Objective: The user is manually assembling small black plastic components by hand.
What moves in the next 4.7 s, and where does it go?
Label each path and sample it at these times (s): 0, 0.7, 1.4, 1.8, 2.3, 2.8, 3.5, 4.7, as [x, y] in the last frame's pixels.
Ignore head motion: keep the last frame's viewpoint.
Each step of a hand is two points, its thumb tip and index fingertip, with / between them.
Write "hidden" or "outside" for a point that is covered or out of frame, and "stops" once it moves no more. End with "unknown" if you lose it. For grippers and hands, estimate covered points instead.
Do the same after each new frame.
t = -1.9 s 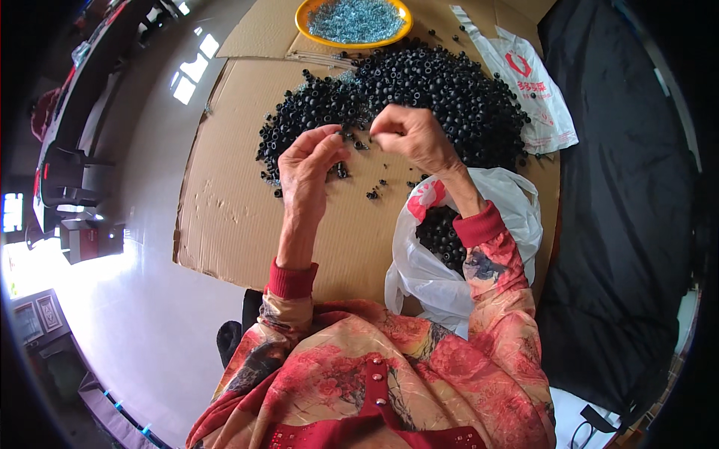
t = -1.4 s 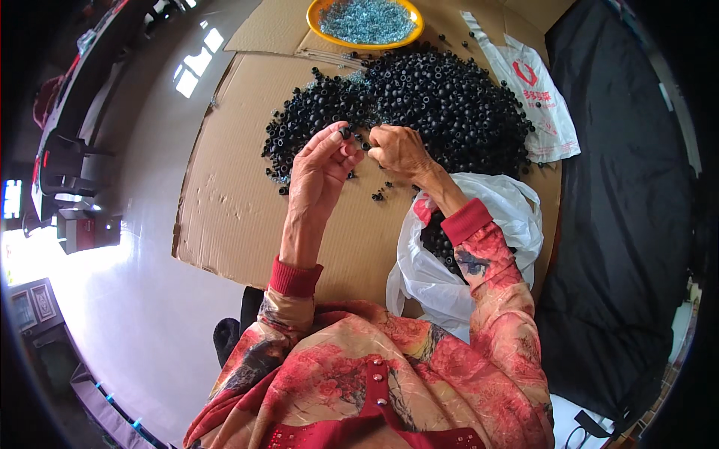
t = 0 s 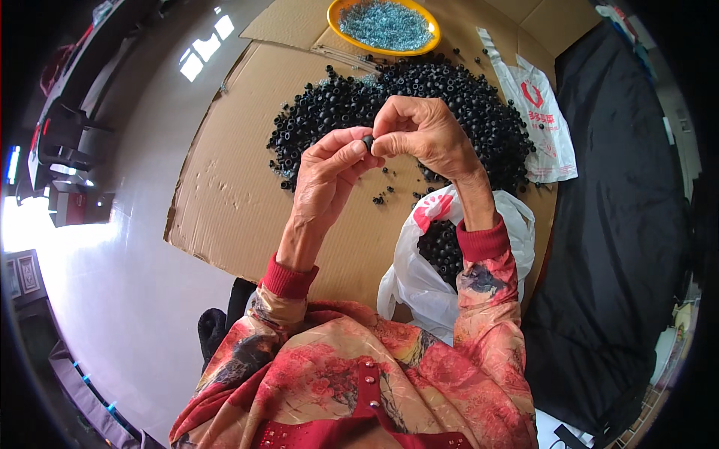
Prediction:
round black plastic shell: [368, 141] [357, 135] [365, 133] [396, 139] [412, 141] [413, 142] [411, 147] [403, 144]
small black plastic plunger: hidden hidden hidden [422, 121] [433, 125] [428, 135] [422, 142] [409, 139]
left hand: [357, 143]/[367, 132] [346, 136]/[360, 131] [351, 133]/[369, 131] [381, 139]/[397, 136] [396, 140]/[413, 135] [399, 145]/[414, 134] [400, 153]/[411, 138] [389, 144]/[404, 141]
right hand: [376, 148]/[381, 142] [377, 132]/[377, 122] [404, 135]/[396, 130] [427, 121]/[420, 102] [436, 132]/[435, 116] [425, 142]/[432, 126] [421, 149]/[429, 137] [414, 152]/[415, 131]

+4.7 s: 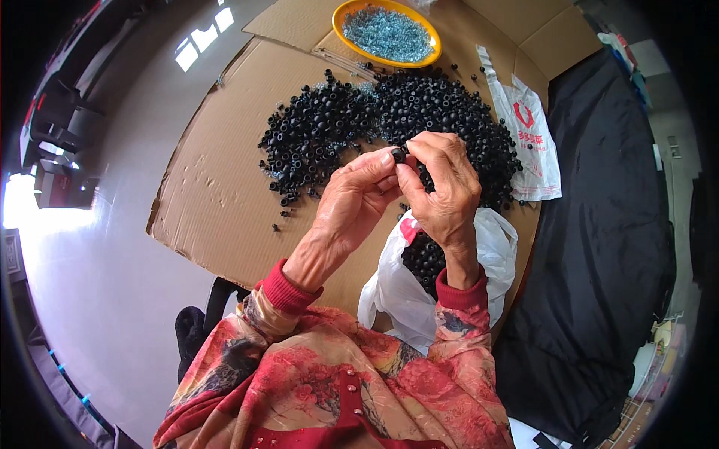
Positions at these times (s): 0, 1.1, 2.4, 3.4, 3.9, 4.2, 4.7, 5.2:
round black plastic shell: hidden hidden [374, 149] [319, 125] [324, 127] [336, 131] [357, 138] [380, 148]
left hand: [384, 154]/[398, 152] [318, 121]/[332, 119] [363, 152]/[377, 144] [309, 128]/[321, 125] [313, 131]/[326, 126] [325, 134]/[337, 129] [344, 139]/[363, 137] [367, 150]/[385, 147]
right hand: [408, 164]/[412, 144] [440, 247]/[436, 237] [382, 161]/[382, 143] [366, 150]/[359, 147] [396, 146]/[387, 144] [387, 162]/[384, 161] [394, 151]/[392, 148] [390, 146]/[386, 141]

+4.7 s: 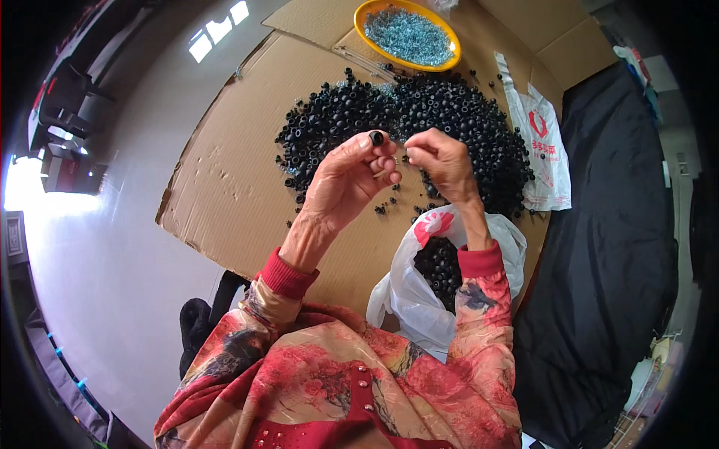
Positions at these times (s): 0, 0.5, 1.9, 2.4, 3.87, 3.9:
round black plastic shell: [376, 138] [399, 149] [381, 142] [394, 154] [404, 156] [405, 157]
left hand: [364, 138]/[383, 138] [387, 151]/[404, 148] [369, 142]/[384, 142] [380, 153]/[399, 148] [389, 156]/[402, 149] [390, 157]/[403, 150]
right hand: [410, 153]/[408, 149] [410, 148]/[406, 143] [409, 168]/[413, 164] [416, 158]/[419, 148] [423, 152]/[426, 142] [422, 153]/[426, 143]

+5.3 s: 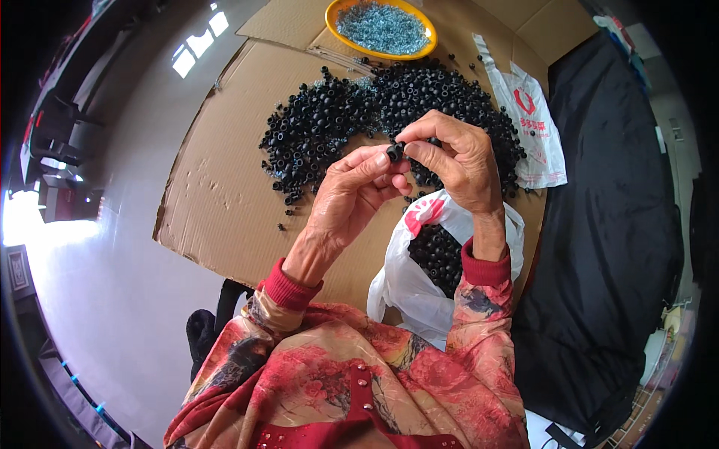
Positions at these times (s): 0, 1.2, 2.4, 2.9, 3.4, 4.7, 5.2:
left hand: [378, 154]/[395, 150] [380, 155]/[391, 146] [332, 128]/[349, 127] [308, 124]/[320, 120] [316, 125]/[327, 123] [318, 129]/[329, 127] [322, 129]/[332, 128]
right hand: [409, 146]/[405, 139] [403, 162]/[406, 143] [436, 231]/[440, 224] [359, 173]/[351, 168] [434, 130]/[429, 126] [394, 159]/[388, 155] [376, 166]/[374, 156]

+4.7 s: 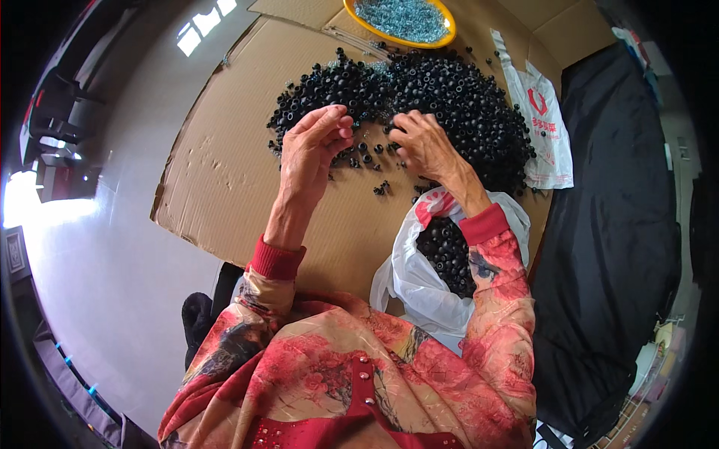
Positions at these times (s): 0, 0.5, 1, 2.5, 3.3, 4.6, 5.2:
round black plastic shell: hidden [379, 148] [388, 130] [336, 107] [383, 126] [381, 126] [350, 110]
left hand: [331, 110]/[342, 108] [335, 110]/[345, 110] [376, 128]/[389, 130] [324, 110]/[341, 110] [374, 128]/[385, 123] [370, 124]/[384, 126] [334, 110]/[349, 112]
right hand: [404, 146]/[399, 141] [385, 152]/[385, 141] [396, 135]/[397, 122] [366, 133]/[367, 131] [396, 129]/[405, 131] [393, 131]/[390, 114] [384, 157]/[383, 155]

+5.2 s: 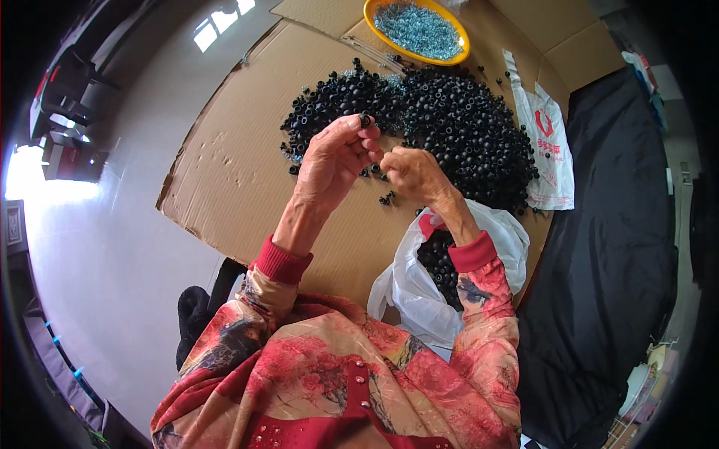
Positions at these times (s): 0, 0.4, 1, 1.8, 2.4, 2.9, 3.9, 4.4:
round black plastic shell: [365, 120] [385, 127] [413, 136] [420, 145] [419, 150] [417, 149] stops
small black plastic plunger: hidden hidden [423, 129] [429, 138] [427, 143] [428, 142] [420, 144] hidden
left hand: [350, 119]/[364, 123] [370, 124]/[389, 131] [398, 135]/[413, 137] [400, 140]/[417, 145] [398, 146]/[418, 151] [398, 145]/[420, 149] [399, 146]/[411, 153] [392, 147]/[411, 148]
right hand: [392, 169]/[391, 167] [405, 162]/[405, 156] [428, 134]/[423, 125] [435, 141]/[431, 131] [433, 145]/[431, 135] [435, 148]/[433, 137] [420, 156]/[429, 137] [415, 156]/[422, 141]

